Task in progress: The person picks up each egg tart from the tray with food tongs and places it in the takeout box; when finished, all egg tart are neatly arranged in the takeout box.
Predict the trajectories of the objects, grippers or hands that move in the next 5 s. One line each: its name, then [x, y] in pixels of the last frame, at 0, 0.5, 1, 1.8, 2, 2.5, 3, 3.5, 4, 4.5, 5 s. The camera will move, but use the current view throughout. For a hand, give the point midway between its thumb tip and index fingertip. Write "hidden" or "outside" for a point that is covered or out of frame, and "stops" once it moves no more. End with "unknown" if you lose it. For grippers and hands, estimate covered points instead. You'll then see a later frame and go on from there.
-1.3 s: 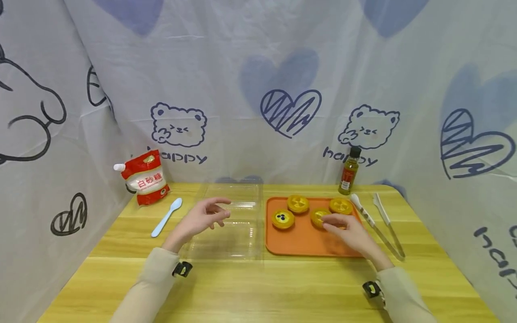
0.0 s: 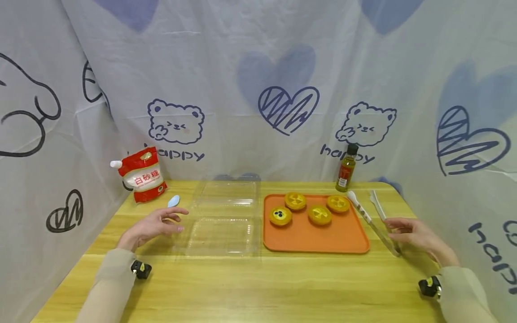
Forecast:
white-tipped metal food tongs: [375, 220] [375, 220] [374, 219] [371, 204] [368, 205] [367, 206] [367, 209] [364, 212] [363, 213] [356, 208] [348, 201]
egg tart with yellow fruit pieces: [338, 204] [338, 204] [338, 204] [338, 204] [338, 204] [338, 204] [338, 204] [338, 204] [338, 204] [333, 199] [324, 190]
right hand: [378, 224] [374, 230] [371, 231] [371, 216] [370, 215] [371, 210] [373, 215] [370, 217] [368, 216] [363, 213] [356, 206]

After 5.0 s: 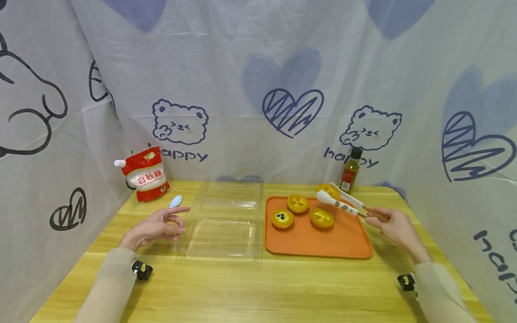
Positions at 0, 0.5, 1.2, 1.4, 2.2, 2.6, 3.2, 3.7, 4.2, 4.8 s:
white-tipped metal food tongs: [352, 205] [339, 204] [315, 209] [309, 209] [292, 212] [280, 212] [265, 216] [256, 217] [247, 219] [237, 222]
egg tart with yellow fruit pieces: [327, 193] [314, 192] [291, 197] [285, 197] [268, 202] [255, 203] [238, 210] [230, 212] [222, 215] [212, 219]
right hand: [359, 210] [347, 210] [326, 214] [320, 214] [304, 217] [292, 217] [278, 219] [269, 219] [259, 218] [249, 220]

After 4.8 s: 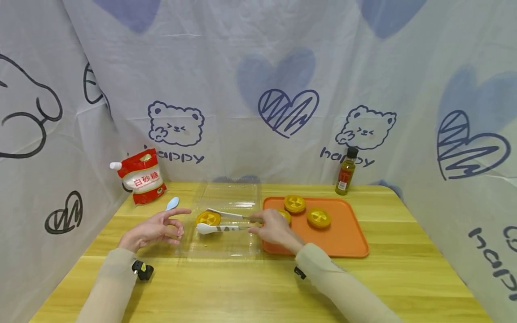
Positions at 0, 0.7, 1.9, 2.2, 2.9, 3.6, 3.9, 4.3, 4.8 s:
white-tipped metal food tongs: [233, 223] [228, 226] [230, 223] [230, 222] [234, 223] [250, 219] [260, 216] [275, 217] [293, 215]
right hand: [246, 221] [240, 223] [243, 219] [244, 219] [249, 219] [264, 218] [275, 216] [288, 217] [305, 217]

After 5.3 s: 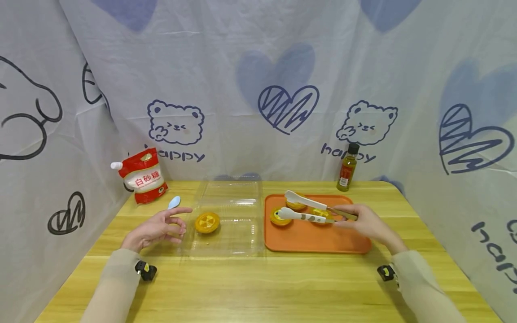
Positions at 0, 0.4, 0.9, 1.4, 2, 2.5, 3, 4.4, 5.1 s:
white-tipped metal food tongs: [317, 212] [328, 211] [342, 214] [351, 215] [348, 220] [349, 219] [346, 216] [309, 211] [286, 213]
egg tart with yellow fruit pieces: [321, 216] [321, 216] [321, 216] [321, 216] [321, 216] [320, 215] [317, 211] [279, 205] [256, 208]
right hand: [327, 213] [337, 212] [352, 214] [361, 218] [356, 221] [356, 220] [355, 217] [321, 213] [299, 215]

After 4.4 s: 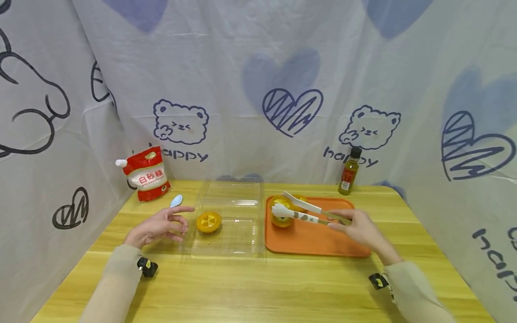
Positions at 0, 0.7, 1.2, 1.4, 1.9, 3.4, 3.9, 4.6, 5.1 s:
white-tipped metal food tongs: [310, 213] [287, 214] [273, 221] [267, 223] [256, 231] [247, 233] [250, 232] [247, 233] [243, 233]
egg tart with yellow fruit pieces: [281, 206] [258, 209] [244, 217] [238, 221] [228, 232] [217, 239] [217, 240] [216, 240] [211, 242]
right hand: [322, 215] [301, 217] [287, 221] [282, 223] [271, 229] [261, 227] [266, 226] [264, 227] [261, 226]

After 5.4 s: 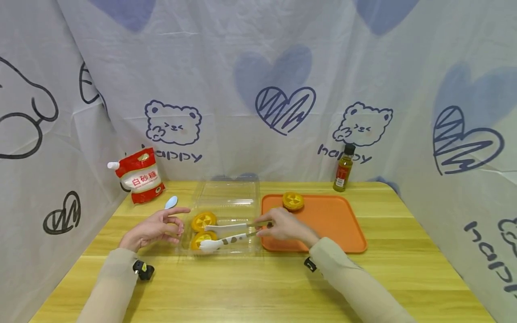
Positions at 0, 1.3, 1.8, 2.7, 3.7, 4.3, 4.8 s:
white-tipped metal food tongs: [236, 232] [249, 229] [268, 220] [295, 211] [322, 205] [322, 206] [317, 207]
right hand: [252, 226] [265, 224] [283, 219] [307, 213] [329, 208] [329, 209] [323, 208]

